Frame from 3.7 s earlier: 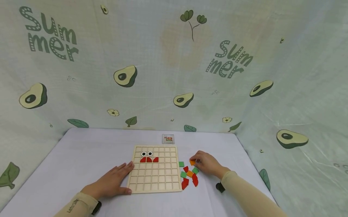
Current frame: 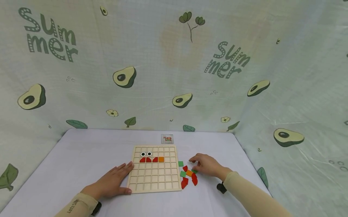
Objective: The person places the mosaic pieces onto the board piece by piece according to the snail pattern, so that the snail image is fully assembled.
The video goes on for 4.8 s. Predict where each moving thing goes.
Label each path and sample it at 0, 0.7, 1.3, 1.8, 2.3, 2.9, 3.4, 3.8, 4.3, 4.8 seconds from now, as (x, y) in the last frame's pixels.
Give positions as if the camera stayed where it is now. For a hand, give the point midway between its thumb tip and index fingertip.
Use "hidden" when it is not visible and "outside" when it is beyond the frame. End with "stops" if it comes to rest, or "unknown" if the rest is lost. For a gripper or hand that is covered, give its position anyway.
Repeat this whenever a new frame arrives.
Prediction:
red quarter-circle tile: (185, 169) (186, 167) (188, 163) (188, 161) (187, 161) (188, 160) (188, 160) (183, 157) (169, 158) (167, 160)
right hand: (191, 168) (185, 169) (187, 166) (187, 165) (187, 165) (187, 164) (188, 163) (183, 161) (169, 161) (166, 162)

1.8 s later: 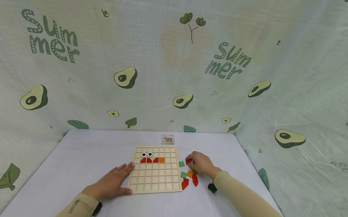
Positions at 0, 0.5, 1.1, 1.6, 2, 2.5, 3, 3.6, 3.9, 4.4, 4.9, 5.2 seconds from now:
red quarter-circle tile: (188, 162) (188, 162) (188, 161) (189, 161) (184, 158) (170, 159) (167, 160) stops
right hand: (188, 166) (188, 165) (188, 164) (188, 164) (183, 162) (169, 161) (167, 162) (174, 161) (188, 163) (195, 167) (196, 172) (196, 172)

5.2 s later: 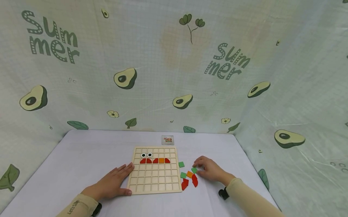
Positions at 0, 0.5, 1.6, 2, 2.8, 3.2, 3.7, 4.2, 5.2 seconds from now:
green square tile: (195, 170) (195, 169) (195, 168) (187, 162) (152, 164) (149, 166) stops
right hand: (196, 172) (196, 172) (195, 171) (187, 164) (151, 166) (148, 169) (152, 166) (178, 165) (191, 172)

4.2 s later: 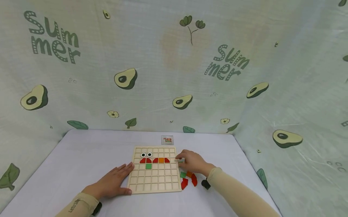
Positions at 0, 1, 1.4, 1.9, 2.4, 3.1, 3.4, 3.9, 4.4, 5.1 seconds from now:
red quarter-circle tile: (194, 177) (194, 177) (194, 174) (195, 172) (194, 170) (194, 169) (193, 166) (183, 164) (160, 164) (157, 165)
right hand: (178, 165) (190, 172) (193, 174) (197, 172) (195, 173) (195, 172) (193, 169) (182, 167) (160, 166) (156, 168)

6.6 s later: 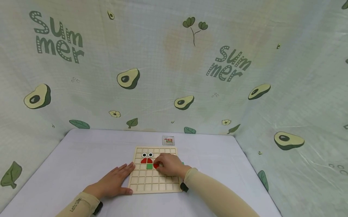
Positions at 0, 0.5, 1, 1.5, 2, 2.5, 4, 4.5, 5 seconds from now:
orange square tile: (190, 175) (190, 175) (190, 175) (190, 175) (190, 174) (190, 174) (191, 169) (175, 164) (163, 166)
right hand: (155, 169) (156, 168) (167, 163) (192, 173) (191, 178) (190, 177) (192, 172) (174, 167) (163, 168)

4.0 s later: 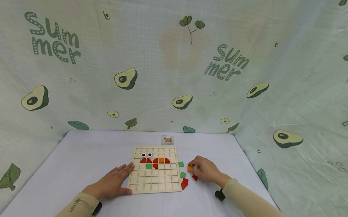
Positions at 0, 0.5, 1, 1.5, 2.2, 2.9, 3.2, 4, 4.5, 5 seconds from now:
orange square tile: (190, 169) (174, 164) (162, 165) stops
right hand: (191, 171) (173, 167) (162, 168) (162, 167) (189, 172) (194, 180) (194, 180) (192, 178) stops

